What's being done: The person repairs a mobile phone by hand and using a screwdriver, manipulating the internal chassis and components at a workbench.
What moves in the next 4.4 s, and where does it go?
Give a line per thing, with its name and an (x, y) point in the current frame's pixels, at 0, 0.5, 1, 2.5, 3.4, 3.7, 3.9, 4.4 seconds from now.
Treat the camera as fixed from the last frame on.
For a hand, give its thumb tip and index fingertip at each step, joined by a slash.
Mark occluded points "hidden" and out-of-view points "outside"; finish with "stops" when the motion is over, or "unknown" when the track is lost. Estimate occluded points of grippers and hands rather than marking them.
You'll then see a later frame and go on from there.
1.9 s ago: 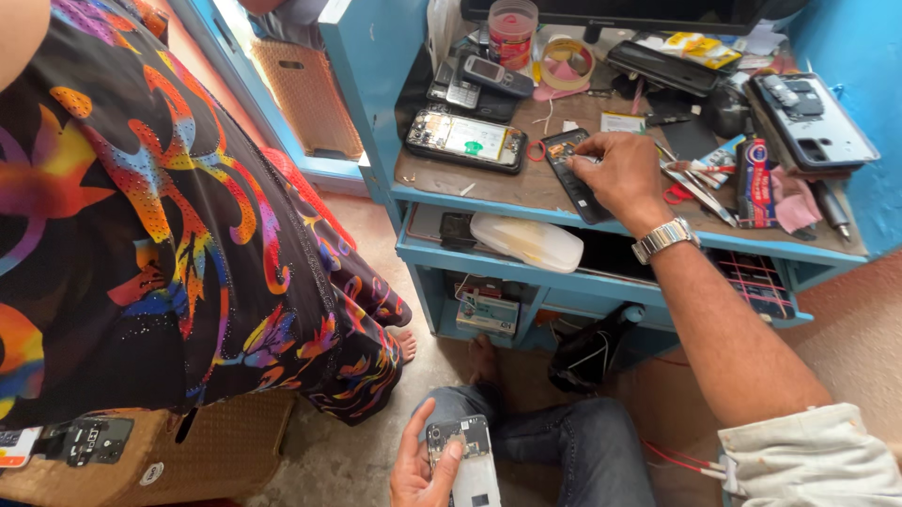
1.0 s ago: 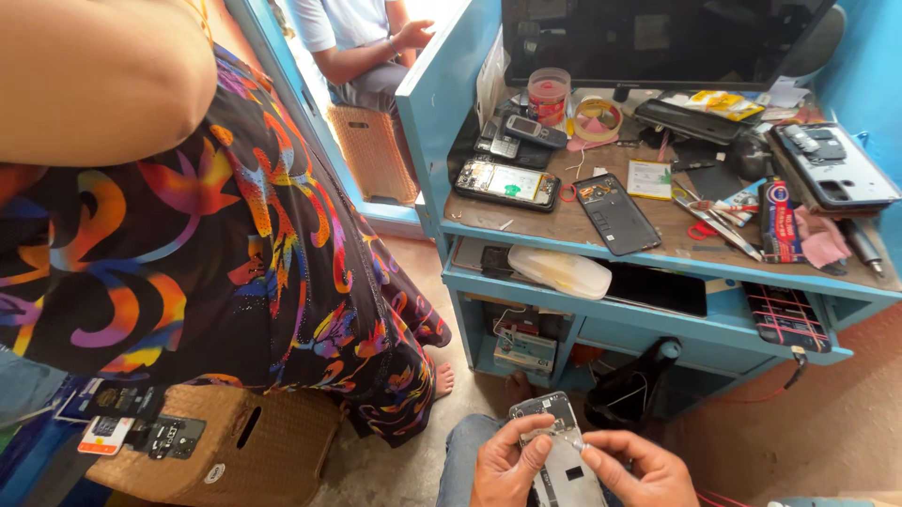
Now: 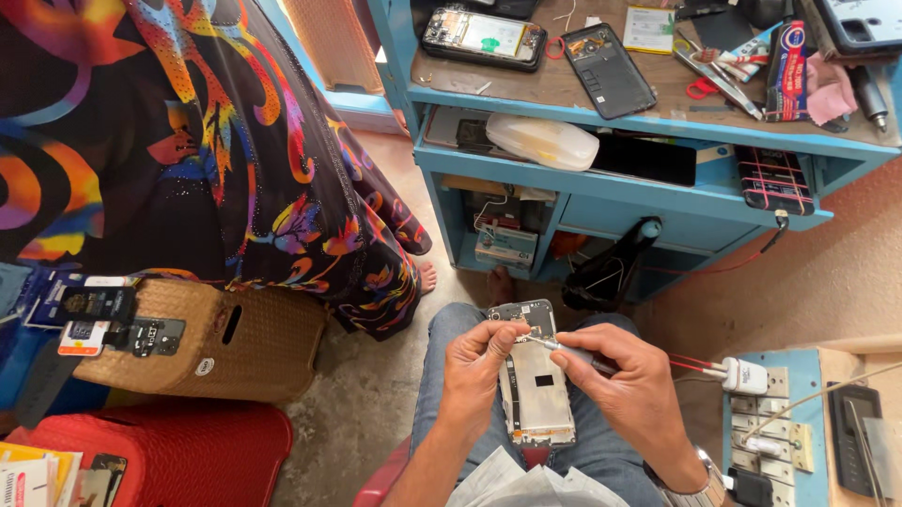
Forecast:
opened phone chassis: (534, 375) (531, 380) (529, 376) (531, 375) (514, 349) (514, 318) (516, 312) (517, 306)
silver precision screwdriver: (571, 353) (569, 356) (580, 348) (583, 351) (532, 349) (528, 338) (532, 335) (531, 328)
left hand: (512, 331)/(526, 332) (514, 336)/(529, 339) (518, 337)/(516, 302) (514, 346)/(487, 295) (505, 344)/(495, 299) (504, 337)/(498, 289) (507, 332)/(499, 287) (511, 326)/(503, 281)
right hand: (559, 362)/(558, 340) (556, 363)/(557, 341) (571, 355)/(572, 336) (573, 355)/(575, 334) (528, 361)/(535, 338) (530, 341)/(532, 328) (535, 337)/(536, 323) (538, 336)/(538, 320)

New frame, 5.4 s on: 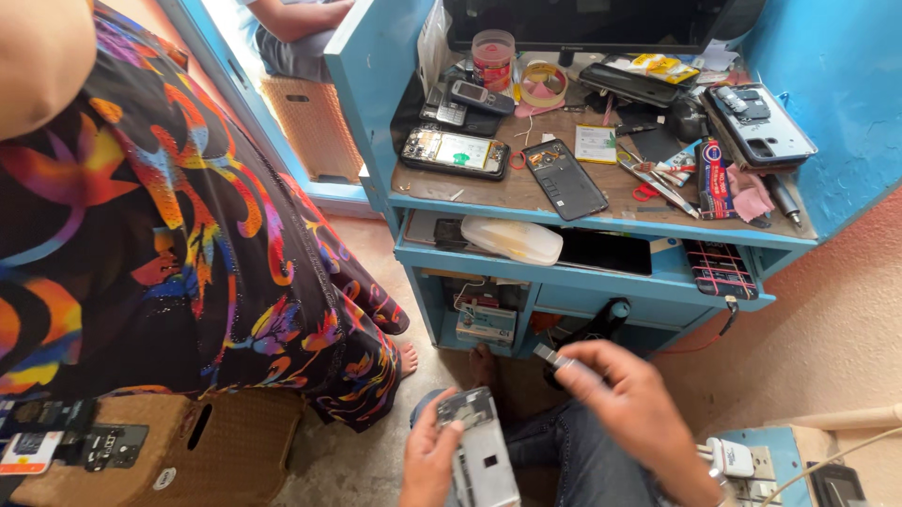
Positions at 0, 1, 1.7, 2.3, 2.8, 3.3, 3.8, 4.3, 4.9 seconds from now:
opened phone chassis: (479, 451) (472, 452) (469, 453) (498, 447) (493, 470) (491, 476) (483, 476) (479, 467) (469, 446)
silver precision screwdriver: (564, 363) (588, 133) (583, 160) (534, 420) (527, 445) (526, 442) (527, 442) (520, 441) (511, 445)
left hand: (460, 424)/(455, 391) (454, 443)/(449, 416) (453, 439)/(438, 405) (484, 414)/(484, 403) (477, 429)/(487, 424) (478, 431)/(486, 428) (480, 435)/(482, 416) (475, 438)/(442, 384) (471, 439)/(440, 393)
right hand: (565, 375)/(559, 360) (582, 148)/(583, 136) (571, 166)/(576, 153) (521, 430)/(520, 406) (514, 456)/(513, 431) (517, 454)/(516, 431) (516, 448)/(518, 426) (502, 449)/(506, 425) (496, 450)/(504, 428)

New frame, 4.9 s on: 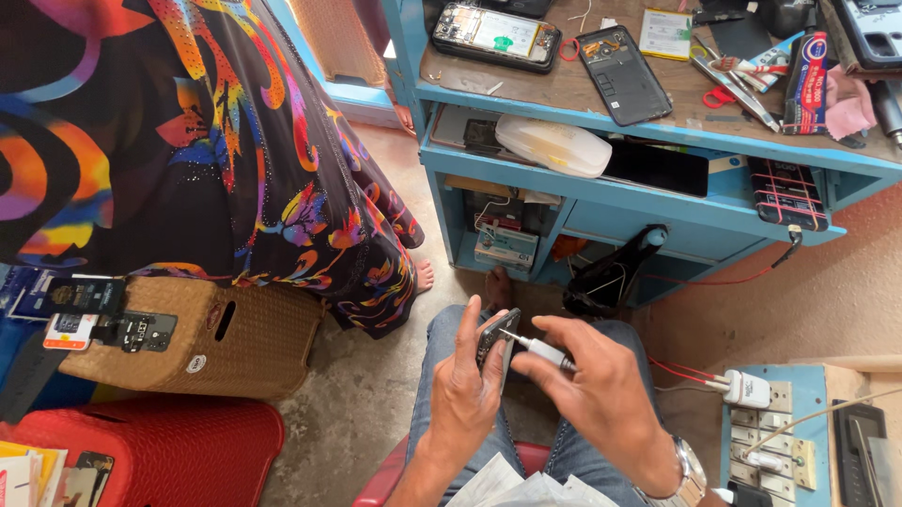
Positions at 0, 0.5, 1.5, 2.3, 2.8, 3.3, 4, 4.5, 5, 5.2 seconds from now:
opened phone chassis: (499, 349) (499, 335) (519, 323) (516, 354) (504, 372) (512, 372) (481, 386) (490, 381) stops
silver precision screwdriver: (545, 351) (544, 349) (543, 333) (596, 308) (734, 115) (687, 87) hidden hidden hidden hidden
left hand: (501, 343)/(472, 295) (501, 338)/(480, 292) (521, 330)/(507, 289) (508, 333)/(495, 304) (486, 342)/(484, 328) (488, 328)/(493, 318) (470, 375)/(470, 365) (480, 370)/(481, 361) stops
right hand: (530, 354)/(538, 334) (531, 354)/(536, 333) (549, 342)/(548, 325) (590, 318)/(592, 297) (725, 123)/(740, 110) (683, 102)/(685, 101) (626, 67)/(633, 61) (609, 70)/(616, 69) (626, 81)/(616, 61) (625, 109)/(610, 76)

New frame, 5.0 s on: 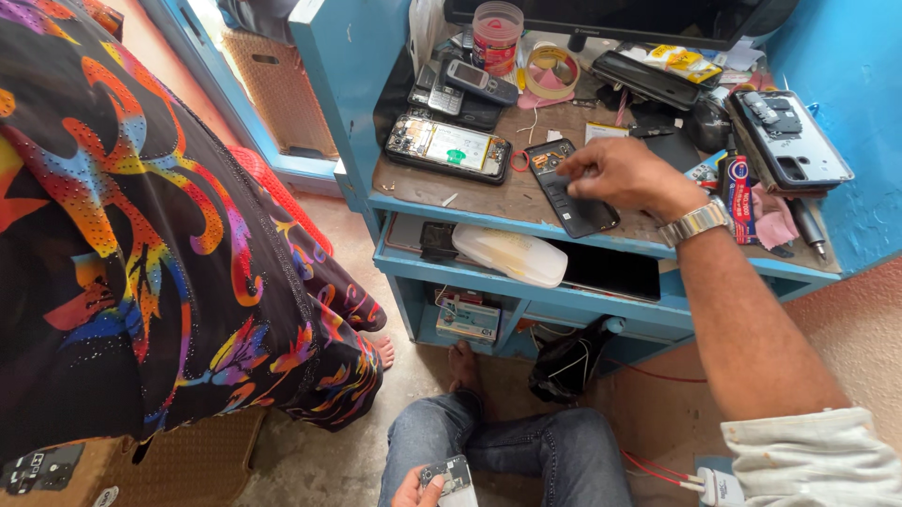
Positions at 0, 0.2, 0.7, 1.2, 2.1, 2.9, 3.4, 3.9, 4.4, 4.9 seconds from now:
black phone back cover: (571, 189) (571, 189) (571, 189) (571, 189) (571, 189) (571, 189) (574, 187) (588, 162) (592, 168) (592, 149)
SIM card tray: hidden hidden (553, 168) (512, 198) stops
right hand: (569, 191)/(558, 171) (570, 214)/(554, 181) (562, 181)/(560, 173) (556, 170)/(553, 159) (548, 162)/(552, 159) (554, 188)/(558, 186) (602, 189)/(620, 183) (624, 156)/(632, 152) (618, 165)/(629, 141) (616, 161)/(625, 150)

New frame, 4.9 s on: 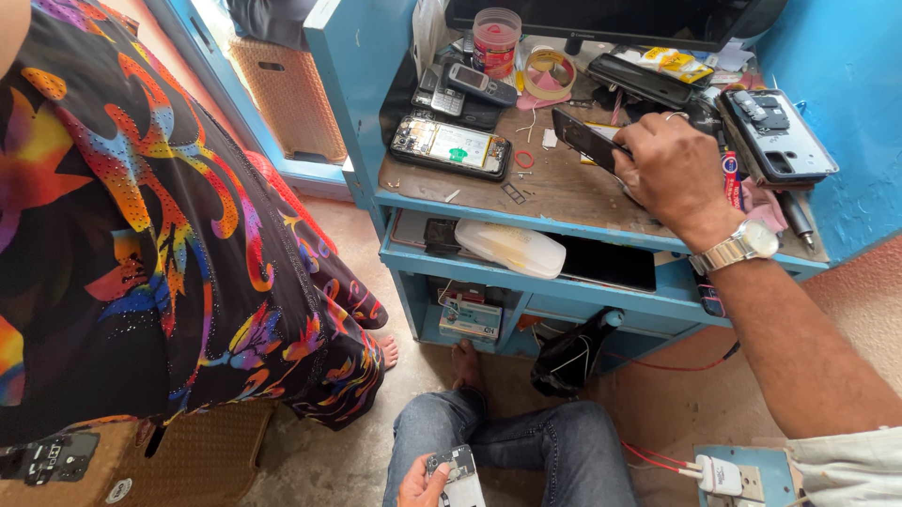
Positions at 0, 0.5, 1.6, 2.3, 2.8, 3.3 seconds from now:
opened phone chassis: (459, 479) (467, 465) (475, 452) (481, 431) stops
silver precision screwdriver: (657, 208) (657, 208) hidden hidden (627, 190) (645, 197)
black phone back cover: (592, 145) (628, 143) (608, 177) (594, 185) stops
left hand: (447, 460)/(448, 451) (456, 447)/(458, 436) (460, 409)/(460, 393) (458, 394)/(463, 368) (452, 387)/(456, 355) (461, 388)/(465, 353)
right hand: (615, 157)/(624, 146) (655, 146)/(659, 140) (626, 187)/(631, 179) (608, 194)/(613, 189) (611, 203)/(627, 191) (516, 467)/(497, 453)

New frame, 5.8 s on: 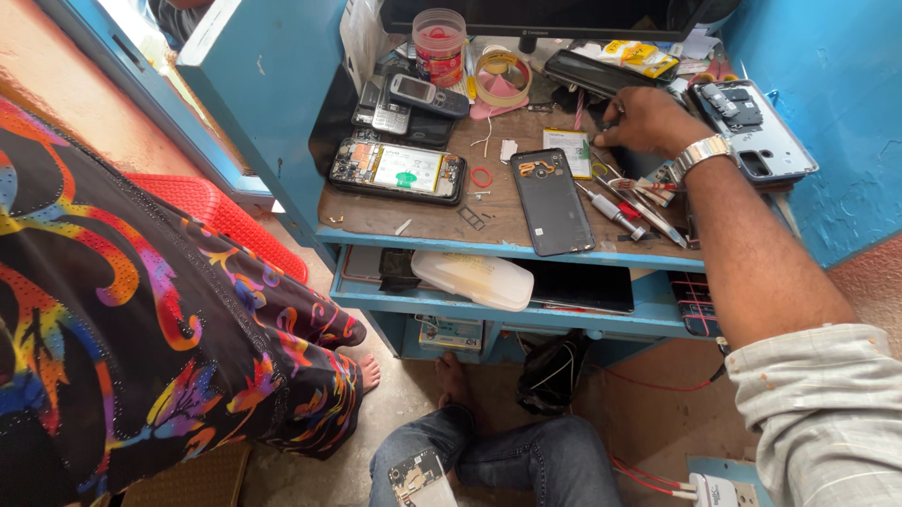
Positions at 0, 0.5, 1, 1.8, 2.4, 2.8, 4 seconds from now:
opened phone chassis: hidden (434, 488) (438, 492) (445, 485) (447, 483) (442, 469) (419, 391)
small black speaker module: (609, 121) (566, 142) (522, 174) (494, 193) (454, 224) (443, 224) (443, 224)
small green circuit board: hidden hidden (505, 215) hidden hidden hidden (534, 311)
right hand: (598, 144)/(611, 126) (547, 167)/(545, 157) (513, 184)/(518, 177) (499, 195)/(482, 175) (467, 226)/(470, 220) (472, 205)/(485, 191) (538, 325)/(537, 318)

